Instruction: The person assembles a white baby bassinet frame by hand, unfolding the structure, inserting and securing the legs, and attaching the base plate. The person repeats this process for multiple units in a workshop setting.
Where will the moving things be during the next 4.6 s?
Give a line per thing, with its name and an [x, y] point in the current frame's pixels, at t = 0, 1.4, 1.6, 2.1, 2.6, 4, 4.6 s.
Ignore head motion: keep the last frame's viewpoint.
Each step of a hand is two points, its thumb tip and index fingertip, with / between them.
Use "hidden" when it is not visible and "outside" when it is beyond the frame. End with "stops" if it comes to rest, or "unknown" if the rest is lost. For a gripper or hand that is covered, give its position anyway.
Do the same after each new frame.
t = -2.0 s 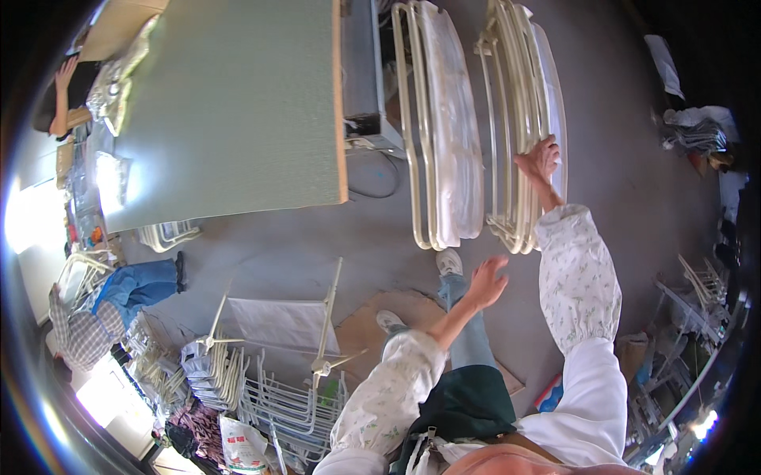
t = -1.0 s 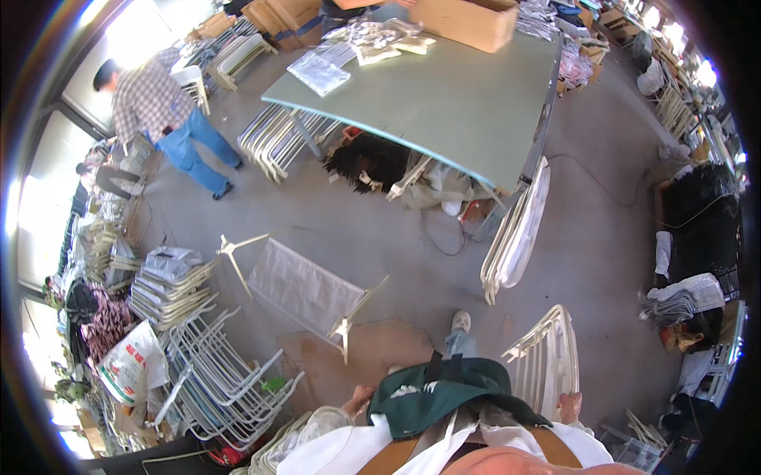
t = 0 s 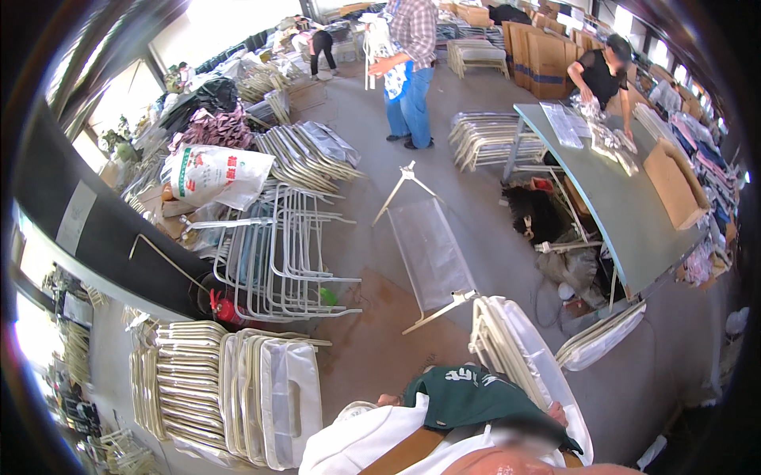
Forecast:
white folding bassinet frame with fabric basket: [533, 374] [526, 363] [524, 361] [522, 360] [520, 361] [525, 374] [534, 379]
left hand: [398, 395]/[401, 399] [411, 385]/[410, 389] [412, 387]/[410, 392] [416, 389]/[415, 393] [415, 390]/[414, 394] [408, 395]/[407, 392] [409, 378]/[407, 382]
right hand: [548, 415]/[554, 407] [548, 391]/[553, 379] [547, 392]/[554, 381] [551, 396]/[557, 386] [550, 393]/[555, 384] [539, 403]/[545, 392] [531, 412]/[542, 395]

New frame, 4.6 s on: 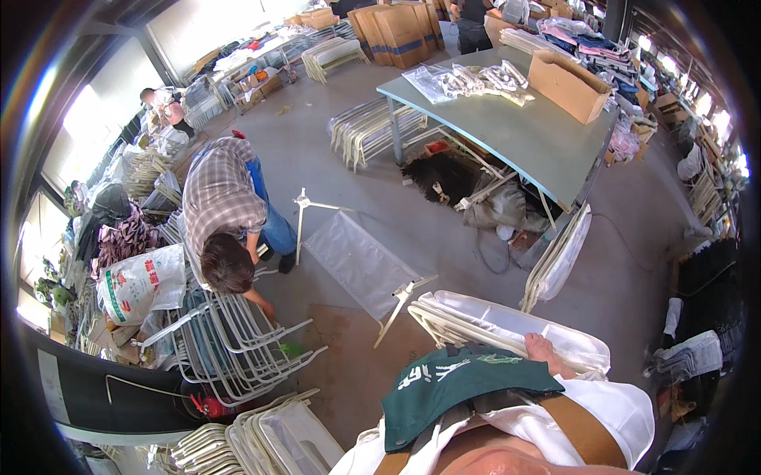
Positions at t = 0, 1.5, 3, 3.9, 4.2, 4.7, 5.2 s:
white folding bassinet frame with fabric basket: [511, 330] [512, 332] [417, 318] [505, 330] [506, 333] [501, 321] [483, 319]
left hand: [397, 387]/[398, 392] [397, 394]/[400, 399] [372, 384]/[379, 362] [252, 424]/[267, 410] [324, 431]/[321, 423] [375, 384]/[377, 357] [447, 348]/[448, 307]
right hand: [526, 359]/[528, 340] [530, 359]/[530, 340] [536, 345]/[530, 333] [531, 349]/[527, 336] [533, 350]/[528, 338] [528, 340]/[526, 326] [518, 332]/[513, 322]

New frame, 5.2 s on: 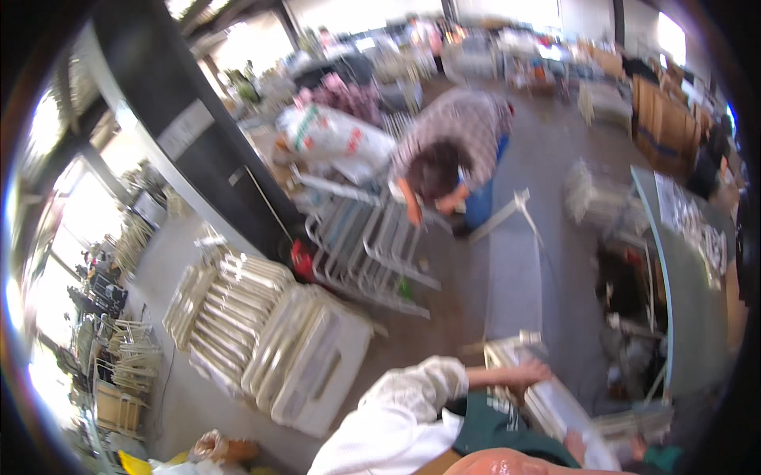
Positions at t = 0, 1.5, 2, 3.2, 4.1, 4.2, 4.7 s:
white folding bassinet frame with fabric basket: [556, 410] [526, 376] [528, 285] [558, 265] [630, 274] [629, 279] [593, 288]
left hand: [517, 403]/[549, 377] [480, 406]/[485, 384] [474, 334]/[474, 300] [511, 336]/[511, 300] [629, 344]/[623, 305] [622, 338]/[616, 308] [585, 339]/[577, 319]
right hand: [561, 443]/[567, 433] [525, 409]/[527, 389] [509, 369]/[499, 369] [538, 340]/[525, 359] [629, 341]/[619, 336] [624, 345]/[612, 351] [600, 343]/[595, 353]

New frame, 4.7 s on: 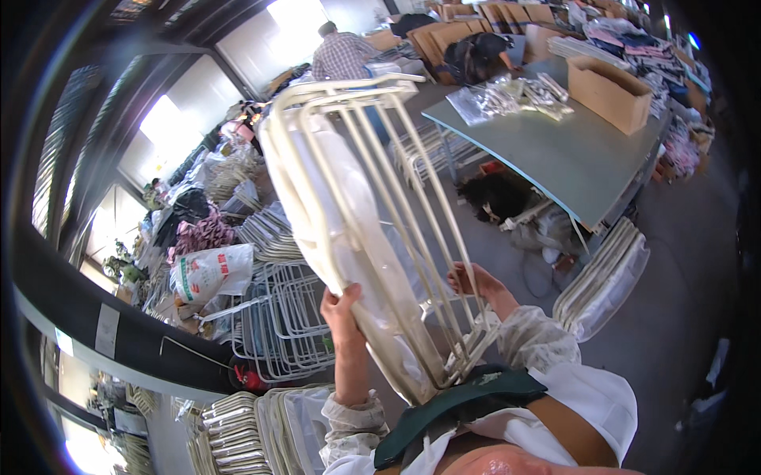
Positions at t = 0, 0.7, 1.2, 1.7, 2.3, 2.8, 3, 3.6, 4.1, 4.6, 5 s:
white folding bassinet frame with fabric basket: [375, 243] [336, 237] [325, 214] [314, 203] [308, 202] [324, 208] [328, 210] [327, 218] [345, 230] stops
left hand: [356, 287]/[349, 278] [315, 291]/[313, 282] [300, 260]/[300, 252] [306, 233]/[300, 227] [318, 209]/[312, 208] [326, 208]/[322, 207] [328, 203]/[324, 203] [325, 216]/[318, 219] [330, 280]/[337, 278] [389, 254]/[354, 249] [377, 250]/[349, 244]
right hand: [455, 263]/[456, 274] [420, 243]/[423, 255] [410, 228]/[404, 241] [398, 228]/[400, 235] [352, 298]/[354, 291] [351, 275]/[356, 275] [351, 258]/[353, 255] [360, 259]/[359, 252] [373, 248]/[373, 242] [382, 245]/[381, 238] [379, 242]/[380, 237]

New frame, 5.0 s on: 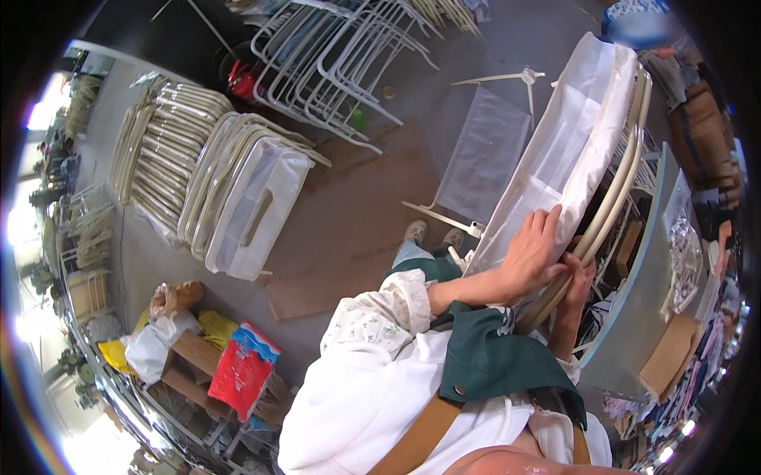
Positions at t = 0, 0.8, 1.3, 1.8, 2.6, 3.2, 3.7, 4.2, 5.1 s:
white folding bassinet frame with fabric basket: [571, 190] [565, 179] [569, 177] [584, 185] [593, 192] [570, 156] [557, 158] [571, 173] [563, 161]
left hand: [562, 271]/[560, 212] [578, 203]/[558, 188] [586, 211]/[569, 197] [596, 222]/[576, 207] [542, 168]/[528, 167] [547, 211]/[547, 187] [548, 211]/[546, 181] [548, 201]/[552, 192] [537, 198]/[546, 186]
right hand: [569, 255]/[573, 240] [552, 237]/[556, 224] [556, 242]/[561, 229] [559, 252]/[566, 238] [559, 301]/[574, 282] [542, 259]/[550, 238] [540, 250]/[547, 230] [550, 257]/[552, 235] [556, 240]/[549, 227]

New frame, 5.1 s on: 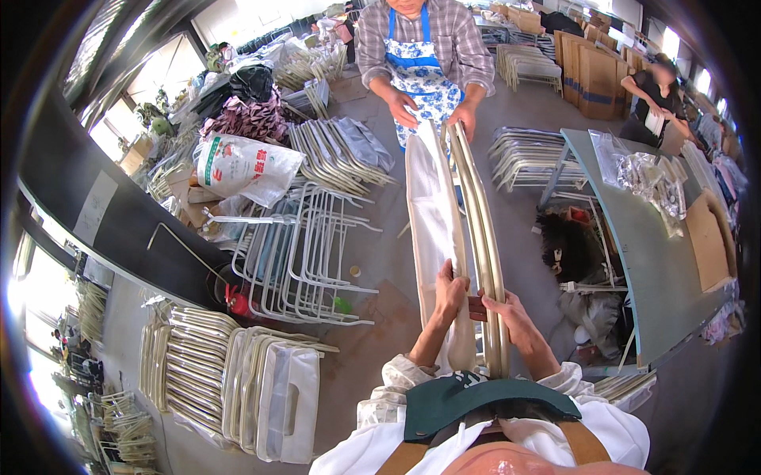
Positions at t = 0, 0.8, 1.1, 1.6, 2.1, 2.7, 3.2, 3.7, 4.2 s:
white folding bassinet frame with fabric basket: [457, 243] [451, 232] [455, 230] [456, 236] [456, 261] [441, 306] [438, 320] [436, 319] [432, 317]
left hand: [463, 282]/[464, 268] [412, 249]/[415, 230] [406, 238]/[409, 224] [382, 250]/[385, 257] [447, 330]/[457, 330] [465, 348]/[467, 350] [457, 350]/[457, 350] [459, 352]/[459, 353] [464, 347]/[464, 348]
right hand: [484, 298]/[479, 293] [525, 296]/[551, 261] [441, 345]/[445, 322] [440, 328]/[450, 330] [420, 334]/[427, 335] [502, 348]/[490, 356] [508, 342]/[501, 346] [497, 340]/[492, 344] [498, 342]/[492, 346]

